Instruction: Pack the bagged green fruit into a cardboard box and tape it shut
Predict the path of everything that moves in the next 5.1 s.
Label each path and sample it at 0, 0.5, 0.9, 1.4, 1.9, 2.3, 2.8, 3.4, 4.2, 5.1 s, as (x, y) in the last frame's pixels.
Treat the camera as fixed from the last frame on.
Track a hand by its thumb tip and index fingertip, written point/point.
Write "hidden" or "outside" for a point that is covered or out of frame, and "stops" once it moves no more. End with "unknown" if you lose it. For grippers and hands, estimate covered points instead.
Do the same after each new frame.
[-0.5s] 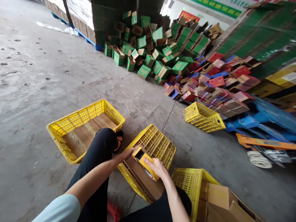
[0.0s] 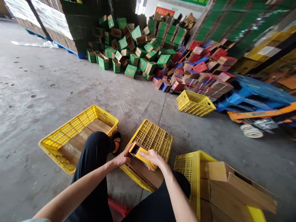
yellow tape dispenser: (144, 156) (145, 159) (149, 160) (149, 161) (156, 166) (156, 168) (156, 168) (163, 174) (166, 178) (172, 185)
brown cardboard box: (144, 166) (144, 167) (146, 168) (149, 169) stops
left hand: (128, 161)/(136, 143) (128, 163)/(137, 145) (135, 169)/(138, 148) (139, 177)/(140, 151) (140, 179)/(143, 152) (141, 179)/(145, 156) unknown
right hand: (140, 153)/(144, 159) (142, 155)/(147, 162) (146, 158)/(151, 163) (147, 160)/(152, 164) (152, 163)/(158, 169) (151, 165)/(157, 171) (153, 165)/(158, 174) (159, 171)/(165, 178) (163, 174)/(169, 183) (168, 182)/(175, 190)

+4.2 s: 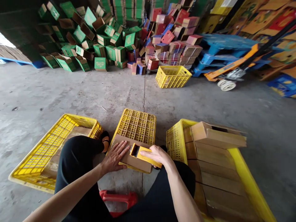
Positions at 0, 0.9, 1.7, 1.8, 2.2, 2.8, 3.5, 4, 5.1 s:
yellow tape dispenser: (146, 155) (152, 159) (149, 159) (150, 160) (153, 161) (148, 161) (142, 161) hidden (146, 167)
brown cardboard box: (131, 155) (131, 155) (130, 151) (129, 152) (130, 150) (130, 149) (125, 144) stops
left hand: (128, 168)/(130, 146) (131, 167)/(134, 149) (131, 165)/(136, 147) (134, 168)/(138, 148) (134, 169)/(138, 146) (131, 162)/(138, 146) (129, 165)/(135, 145) (130, 163)/(135, 144) (134, 168)/(139, 149)
right hand: (142, 153)/(149, 159) (149, 158)/(156, 163) (146, 156)/(152, 162) (147, 156)/(153, 162) (149, 157)/(155, 164) unknown

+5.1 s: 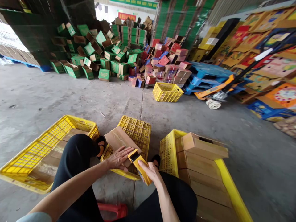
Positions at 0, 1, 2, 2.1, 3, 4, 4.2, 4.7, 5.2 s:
yellow tape dispenser: (140, 166) (139, 164) (136, 162) (136, 163) (136, 166) (135, 163) (135, 165) (136, 169) (137, 174)
brown cardboard box: (123, 146) (123, 139) (123, 133) (124, 134) stops
left hand: (128, 169)/(134, 151) (128, 163)/(133, 145) (127, 153)/(133, 142) (127, 153)/(133, 142) (125, 154)/(133, 144) (132, 147)/(133, 136) stops
right hand: (139, 158)/(141, 167) (138, 158)/(140, 168) (136, 156)/(136, 166) (137, 157)/(135, 167) (136, 158)/(135, 168) (135, 156)/(133, 165) (135, 158)/(133, 165) (137, 164)/(135, 172) (137, 166)/(135, 175)

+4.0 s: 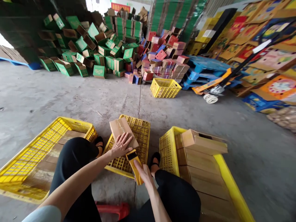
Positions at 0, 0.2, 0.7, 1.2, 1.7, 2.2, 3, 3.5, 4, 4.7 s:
yellow tape dispenser: (136, 166) (135, 167) (137, 172) (138, 176) (134, 170) (137, 179) (136, 182) (135, 180) (134, 179) (133, 174)
left hand: (131, 148)/(132, 136) (131, 149)/(132, 137) (131, 150)/(132, 137) (131, 150)/(132, 137) (132, 151)/(132, 138) (132, 151)/(131, 138) (132, 151)/(131, 138) (132, 150)/(131, 138) (130, 154)/(131, 138) (131, 154)/(131, 138)
right hand: (135, 159)/(133, 168) (135, 160)/(133, 168) (137, 167)/(135, 175) (137, 168)/(136, 178) (133, 161)/(132, 169) (137, 171)/(136, 180) (136, 173)/(135, 184) unknown

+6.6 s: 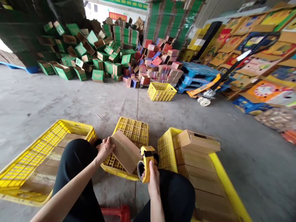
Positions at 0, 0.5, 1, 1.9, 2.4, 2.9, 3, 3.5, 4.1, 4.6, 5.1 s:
yellow tape dispenser: (147, 164) (138, 164) (130, 167) (125, 157) (126, 153) (125, 150) (125, 150) (126, 150) (126, 150) (125, 150) (128, 151)
brown cardboard box: (126, 151) (127, 155) (121, 157) (121, 157) (121, 157) (126, 161) (126, 161) (130, 161) (129, 162) (128, 162) (127, 159)
left hand: (112, 144)/(111, 136) (117, 144)/(125, 154) (116, 157)/(119, 156) (112, 147)/(112, 148) (111, 143)/(110, 144) (112, 144)/(112, 143) (112, 144)/(112, 143) (116, 144)/(116, 145) (111, 146)/(112, 142) (113, 146)/(118, 140) (113, 159)/(118, 139)
right hand: (148, 158)/(141, 164) (145, 156)/(145, 175) (132, 165)/(133, 168) (122, 152)/(129, 159) (122, 151)/(130, 155) (121, 148)/(128, 152) (121, 148)/(129, 152) (122, 148)/(128, 151) (123, 147)/(128, 151) (121, 147)/(128, 151) (124, 149)/(130, 152)

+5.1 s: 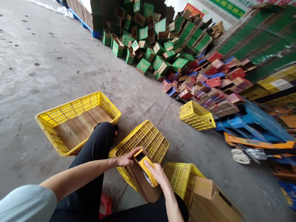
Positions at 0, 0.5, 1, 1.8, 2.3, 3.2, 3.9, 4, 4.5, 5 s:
yellow tape dispenser: (147, 167) (146, 168) (149, 174) (156, 184) (156, 186) (159, 192) (156, 191) (157, 191) (149, 178) (149, 178)
brown cardboard box: (143, 176) (144, 174) (146, 175) (152, 182) (150, 184) (152, 184) (148, 180) (149, 181) (145, 173) hidden
left hand: (130, 165)/(142, 148) (130, 168)/(141, 149) (136, 181)/(143, 157) (134, 181)/(144, 160) (129, 172)/(143, 159) (134, 181)/(145, 162) (135, 158)/(134, 152) (136, 159)/(135, 154) (133, 155)/(135, 142) unknown
right hand: (144, 162)/(148, 169) (145, 165)/(149, 171) (148, 168)/(151, 177) (155, 175)/(156, 187) (155, 179)/(156, 187) (159, 183)/(162, 196) (158, 189)/(155, 190) (159, 190)/(155, 189) (152, 175)/(150, 179) (149, 172)/(149, 181)

